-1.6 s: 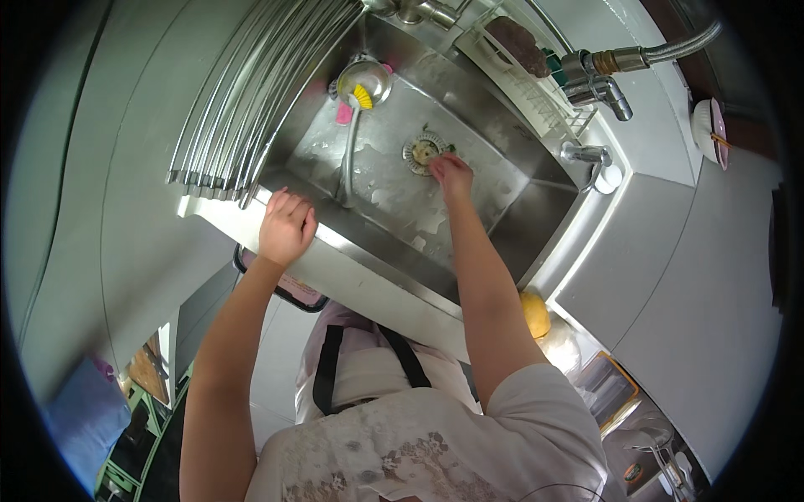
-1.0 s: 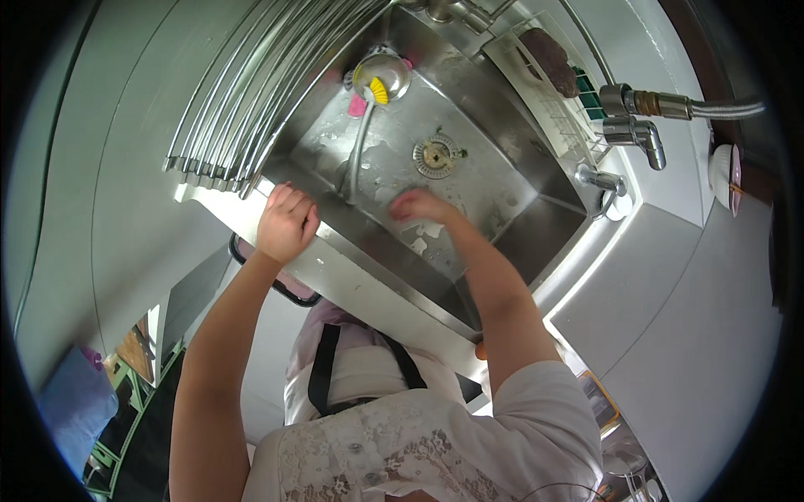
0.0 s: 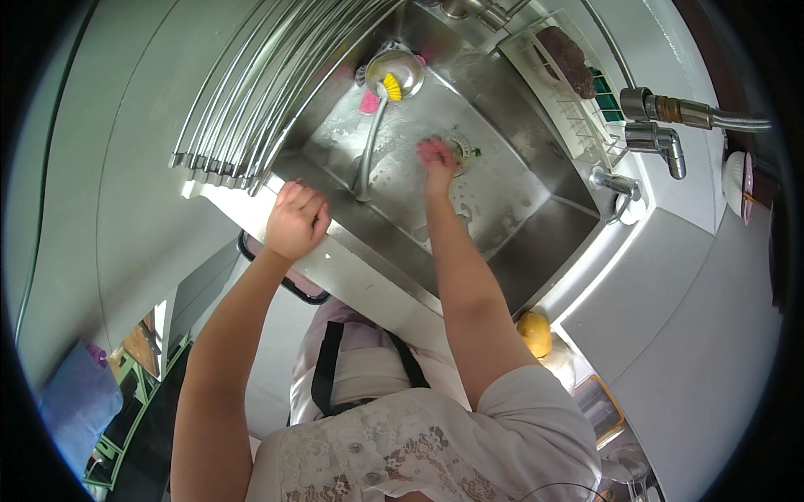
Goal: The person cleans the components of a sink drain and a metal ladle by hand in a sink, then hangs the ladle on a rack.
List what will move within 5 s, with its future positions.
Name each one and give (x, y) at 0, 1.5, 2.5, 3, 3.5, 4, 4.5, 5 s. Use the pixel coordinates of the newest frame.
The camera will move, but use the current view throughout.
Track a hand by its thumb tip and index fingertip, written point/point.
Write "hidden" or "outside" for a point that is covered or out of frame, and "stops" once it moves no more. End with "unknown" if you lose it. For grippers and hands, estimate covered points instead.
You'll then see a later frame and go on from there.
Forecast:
right hand: (424, 153)/(427, 142) (460, 168)/(455, 170) (457, 161)/(480, 145) (455, 154)/(457, 130) (444, 142)/(439, 116) (457, 155)/(465, 130) (458, 174)/(455, 151) (455, 171)/(451, 146)

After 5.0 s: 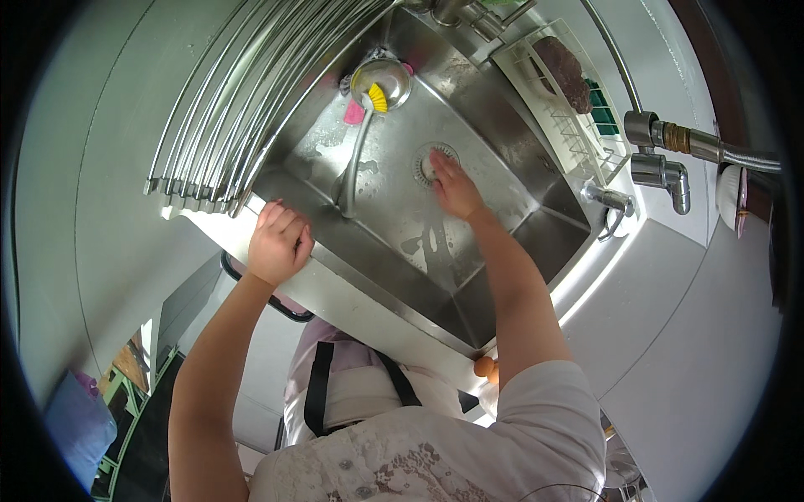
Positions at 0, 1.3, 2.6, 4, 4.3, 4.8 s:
round metal drain strainer: (433, 164) (433, 164) (431, 169) (210, 342) (234, 309) (273, 285)
left hand: (305, 229)/(305, 224) (307, 227)/(308, 225) (308, 228)/(309, 226) (241, 320)/(233, 277) (235, 264)/(253, 254) (262, 258)/(268, 252)
right hand: (438, 182)/(433, 157) (439, 197)/(444, 170) (437, 170)/(444, 159) (242, 309)/(250, 292) (267, 284)/(269, 269) (302, 263)/(302, 265)

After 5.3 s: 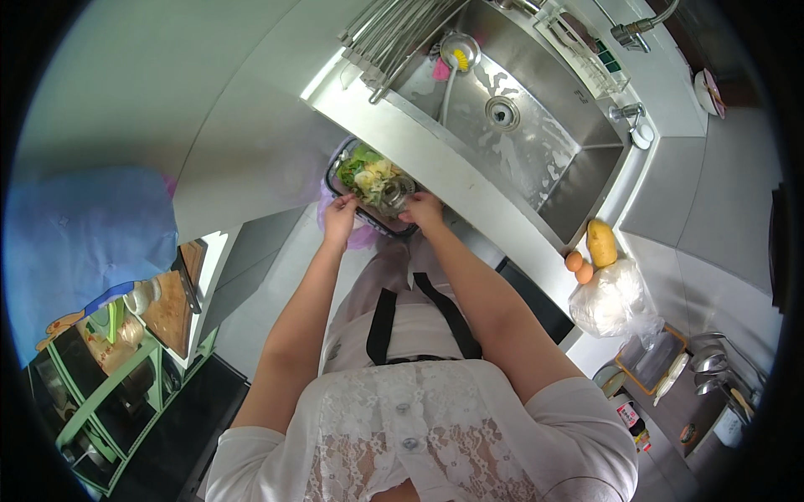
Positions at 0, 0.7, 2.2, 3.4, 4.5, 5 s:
round metal drain strainer: (396, 196) (395, 196) (413, 207) (411, 210) (400, 207) (423, 204)
left hand: (355, 201)/(356, 196) (355, 205)/(358, 199) (358, 207)/(363, 201) (360, 207)/(363, 203) (345, 175)/(396, 173) (382, 167)/(427, 167)
right hand: (403, 197)/(403, 201) (414, 203)/(411, 207) (424, 212)/(423, 224) (425, 215)/(425, 228) (441, 212)/(438, 202) (424, 202)/(418, 188)

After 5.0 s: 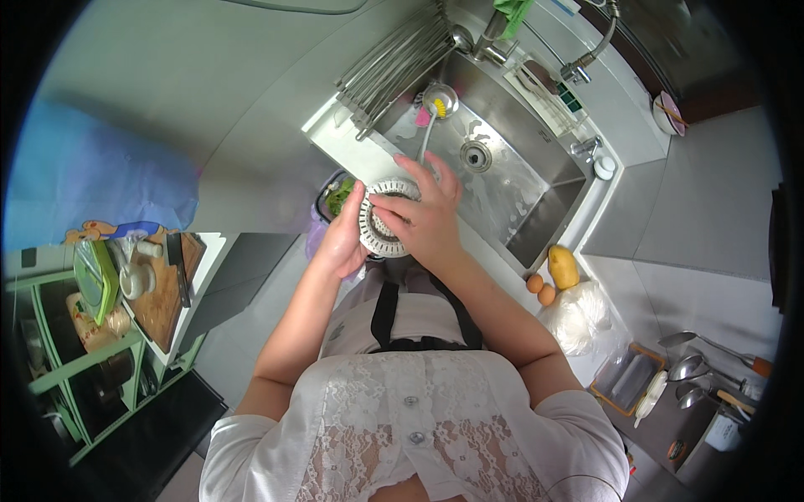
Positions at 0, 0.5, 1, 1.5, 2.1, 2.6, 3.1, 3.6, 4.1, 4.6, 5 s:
round metal drain strainer: (388, 218) (309, 236) (290, 232) (293, 221) (285, 220) (287, 218) (298, 209) (282, 217) (283, 216) (290, 225) (276, 224)
left hand: (356, 184)/(392, 188) (274, 223)/(306, 215) (251, 225)/(278, 214) (262, 215)/(290, 207) (243, 220)/(269, 206) (252, 216)/(280, 203) (276, 216)/(294, 206) (241, 221)/(264, 204) (249, 225)/(274, 207) (260, 234)/(278, 214) (237, 234)/(259, 212)
right hand: (385, 212)/(380, 199) (361, 208)/(364, 203) (306, 235)/(302, 228) (292, 242)/(292, 234) (369, 204)/(368, 198) (298, 215)/(300, 203) (294, 213)/(300, 210) (358, 207)/(362, 201) (281, 222)/(282, 212) (284, 228)/(286, 224) (351, 210)/(354, 204)

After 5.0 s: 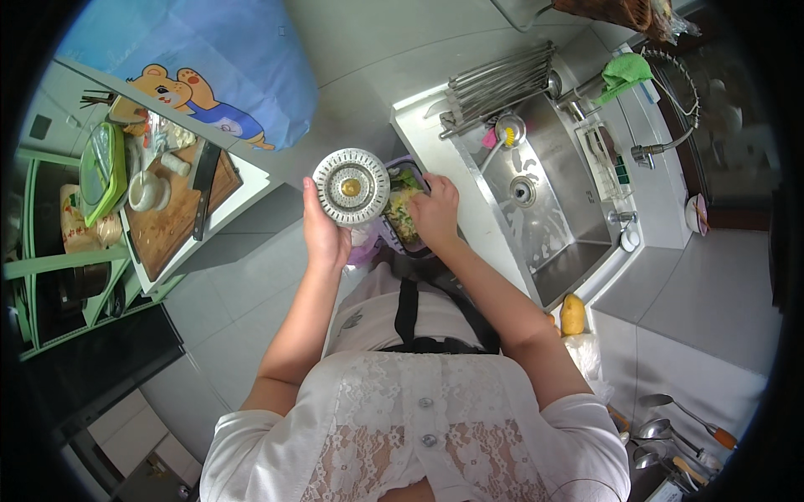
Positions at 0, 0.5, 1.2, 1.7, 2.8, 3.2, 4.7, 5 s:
round metal drain strainer: (350, 187) (366, 185) (375, 190) (360, 176) (379, 180) (361, 181) (510, 197) (519, 193)
left hand: (304, 181)/(335, 168) (321, 178)/(351, 168) (345, 168)/(378, 160) (326, 162)/(350, 157) (376, 179)/(383, 170) (330, 169)/(347, 166) (465, 192)/(468, 171) unknown
right hand: (413, 200)/(419, 196) (399, 190)/(400, 181) (394, 190)/(398, 187) (422, 205)/(420, 193) (389, 181)/(396, 178) (412, 207)/(415, 202) (507, 209)/(507, 213) (508, 205)/(511, 207)

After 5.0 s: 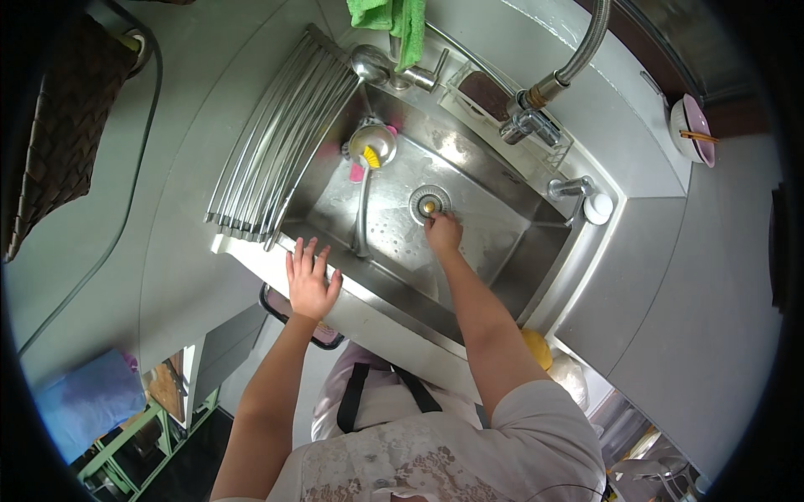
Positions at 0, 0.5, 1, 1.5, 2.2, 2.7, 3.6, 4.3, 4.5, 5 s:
metal skimmer ladle: (372, 146) (373, 145) (378, 150) (441, 180) (546, 235) (490, 220) (357, 193) (414, 199) (420, 211) (402, 216)
dish brush with yellow bristles: (364, 197) (364, 197) (386, 202) (465, 244) (480, 248) (489, 250) stops
gray striped dishcloth: (347, 149) (347, 149) (347, 149) (347, 149) (347, 149) (347, 149) (374, 133) (390, 183) (400, 209) (396, 233)
right hand: (429, 219)/(435, 218) (434, 147)/(427, 148) (400, 213)/(411, 211) (489, 236)/(489, 237) (567, 179)/(569, 169) (471, 242)/(500, 212) (360, 139)/(367, 150) (390, 241)/(391, 215) (415, 241)/(399, 204) (407, 261)/(388, 221)

